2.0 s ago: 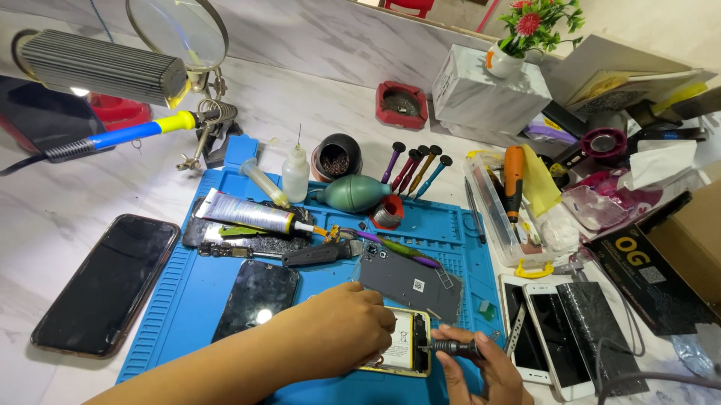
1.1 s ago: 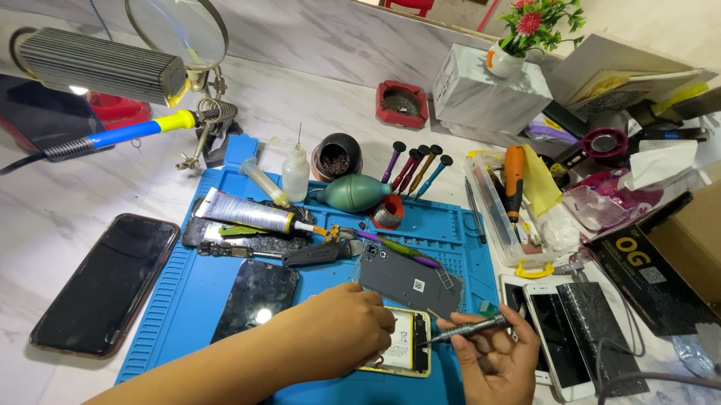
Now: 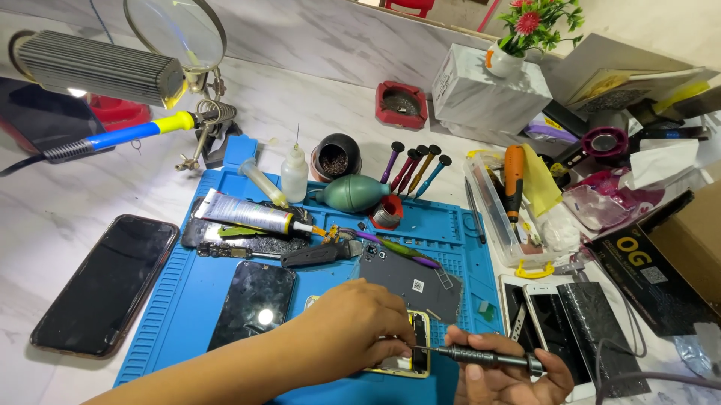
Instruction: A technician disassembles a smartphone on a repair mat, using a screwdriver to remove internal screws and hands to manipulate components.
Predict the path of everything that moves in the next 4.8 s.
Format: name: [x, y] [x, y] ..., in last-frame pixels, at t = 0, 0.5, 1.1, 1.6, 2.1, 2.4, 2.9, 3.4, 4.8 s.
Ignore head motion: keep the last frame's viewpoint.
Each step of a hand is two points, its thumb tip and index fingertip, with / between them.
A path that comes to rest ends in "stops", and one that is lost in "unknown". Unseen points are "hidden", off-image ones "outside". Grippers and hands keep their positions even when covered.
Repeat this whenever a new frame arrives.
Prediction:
dark gray precision screwdriver: [484, 357] [481, 373] [478, 370] [467, 350] [464, 348] [458, 350] [448, 343] [449, 346] [449, 349]
left hand: [409, 350]/[410, 351] [408, 350]/[405, 348] [400, 357]/[417, 328] [382, 344]/[373, 347] [380, 347]/[379, 344] stops
right hand: [472, 363]/[530, 358] [528, 377]/[482, 354] [493, 372]/[485, 354] [458, 359]/[495, 329] [455, 357]/[488, 329] [449, 358]/[478, 326] [439, 354]/[474, 319] [442, 355]/[472, 321] [436, 357]/[455, 321]

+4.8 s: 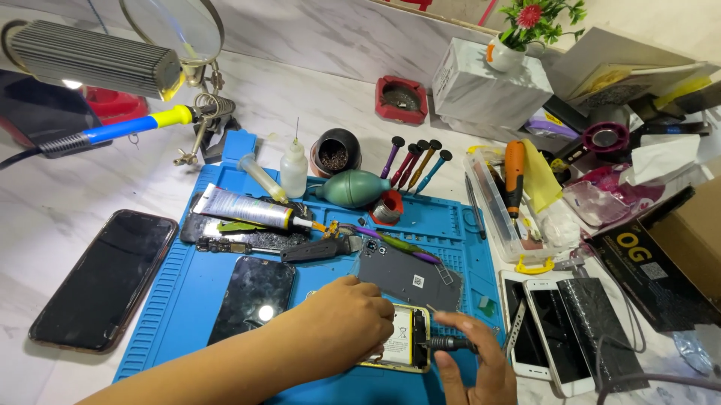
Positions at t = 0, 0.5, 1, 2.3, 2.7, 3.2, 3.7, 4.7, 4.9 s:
dark gray precision screwdriver: [448, 343] [447, 342] [455, 346] [472, 334] [467, 335] [460, 333] [451, 330] [447, 324] [445, 327]
right hand: [436, 351]/[455, 315] [427, 342]/[441, 328] [439, 349]/[459, 335] [446, 329]/[484, 325] [440, 330]/[476, 325] [437, 334]/[468, 320] [442, 342]/[454, 320] [429, 337]/[447, 308] [428, 337]/[446, 313]

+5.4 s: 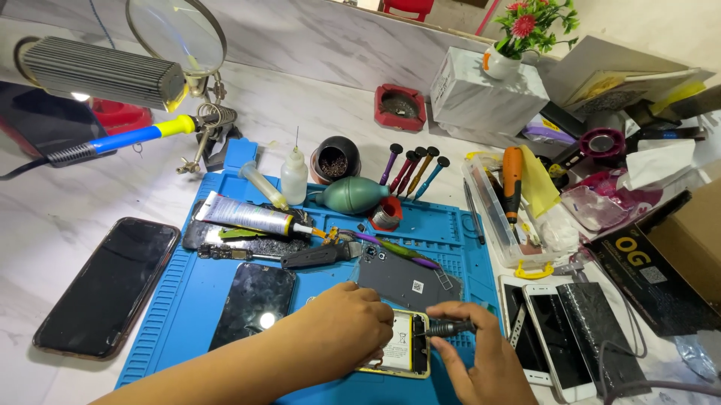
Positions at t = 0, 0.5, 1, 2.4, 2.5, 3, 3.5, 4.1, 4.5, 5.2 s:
dark gray precision screwdriver: [446, 328] [434, 335] [446, 328] [443, 297] [443, 297] [449, 301] [451, 303] [446, 304] [460, 304] [479, 329]
left hand: [382, 354]/[378, 343] [380, 350]/[373, 346] [382, 352]/[376, 342] [380, 354]/[375, 344] [379, 355]/[376, 343] [380, 343]/[368, 349] [384, 333]/[369, 342] [378, 322]/[370, 332] [375, 330]/[374, 320] [405, 323]/[403, 322]
right hand: [436, 341]/[448, 313] [426, 342]/[439, 324] [428, 342]/[451, 315] [433, 306]/[452, 279] [432, 306]/[452, 279] [437, 308]/[457, 283] [440, 311]/[461, 284] [432, 312]/[453, 285] [442, 310]/[472, 287] [459, 322]/[511, 317]

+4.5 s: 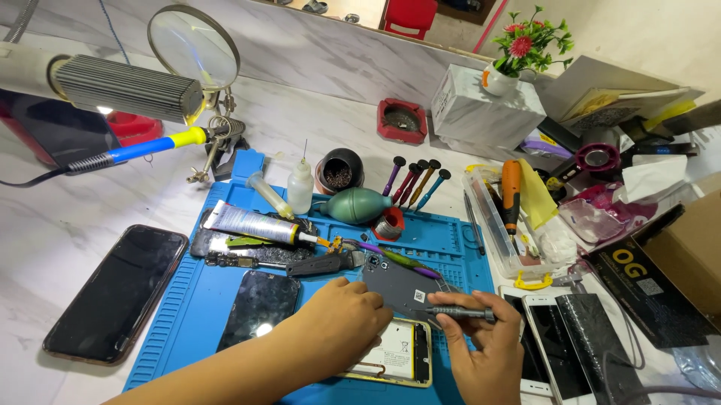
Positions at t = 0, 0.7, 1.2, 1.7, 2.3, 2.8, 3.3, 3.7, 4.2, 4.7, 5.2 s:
dark gray precision screwdriver: [460, 312] [479, 335] [472, 338] [467, 364] [461, 376] [453, 378] [441, 383] [441, 389] [446, 381] [481, 370] [483, 343]
left hand: [376, 338]/[375, 327] [406, 330]/[405, 329] [404, 334]/[405, 327] [392, 378]/[383, 374] [378, 385]/[383, 377] [379, 385]/[385, 377] [378, 387]/[385, 378] [378, 386]/[378, 379] [375, 387]/[380, 376] [378, 387]/[382, 375] [379, 384]/[404, 328]
right hand: [442, 318]/[472, 295] [459, 329]/[509, 324] [452, 335]/[498, 329] [451, 367]/[480, 338] [446, 378]/[469, 347] [440, 377]/[443, 353] [443, 395]/[442, 361] [430, 394]/[440, 387] [428, 392]/[456, 369] [461, 375]/[492, 356] [464, 346]/[500, 328]

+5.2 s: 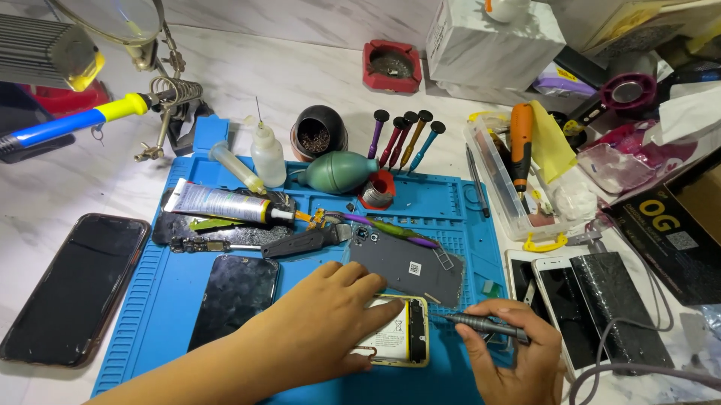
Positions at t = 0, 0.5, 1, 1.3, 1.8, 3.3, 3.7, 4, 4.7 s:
dark gray precision screwdriver: [486, 325] [457, 305] [448, 304] [442, 304] [438, 302] [476, 335] [488, 343] [489, 348] [489, 351]
left hand: [370, 373]/[396, 311] [365, 368]/[385, 312] [364, 370]/[382, 315] [363, 368]/[377, 317] [364, 369]/[380, 316] [374, 308]/[385, 318] [395, 314]/[401, 312] [392, 316]/[407, 315] [398, 318]/[406, 315]
right hand: [464, 329]/[506, 309] [440, 312]/[468, 294] [439, 317]/[457, 292] [438, 316]/[446, 292] [437, 315]/[441, 289] [453, 336]/[509, 317] [461, 343]/[524, 327] [462, 348]/[528, 333] [460, 350]/[539, 339]

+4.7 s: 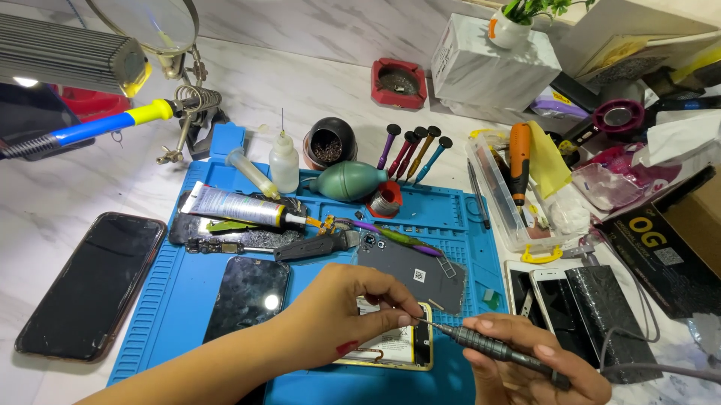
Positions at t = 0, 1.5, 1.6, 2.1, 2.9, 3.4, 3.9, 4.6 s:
dark gray precision screwdriver: [498, 350] [487, 329] [487, 329] [481, 336] [463, 351] [461, 351] [467, 344] [468, 344]
left hand: [411, 319]/[419, 316] [400, 306]/[383, 307] [400, 307]/[384, 307] [401, 308]/[388, 306] [384, 276]/[374, 279] [378, 268]/[366, 273] stops
right hand: [470, 350]/[545, 337] [471, 329]/[505, 302] [470, 329]/[505, 302] [462, 341]/[491, 313] [453, 353]/[469, 340] [466, 355]/[484, 352] [445, 351]/[475, 341] [446, 356]/[474, 338]

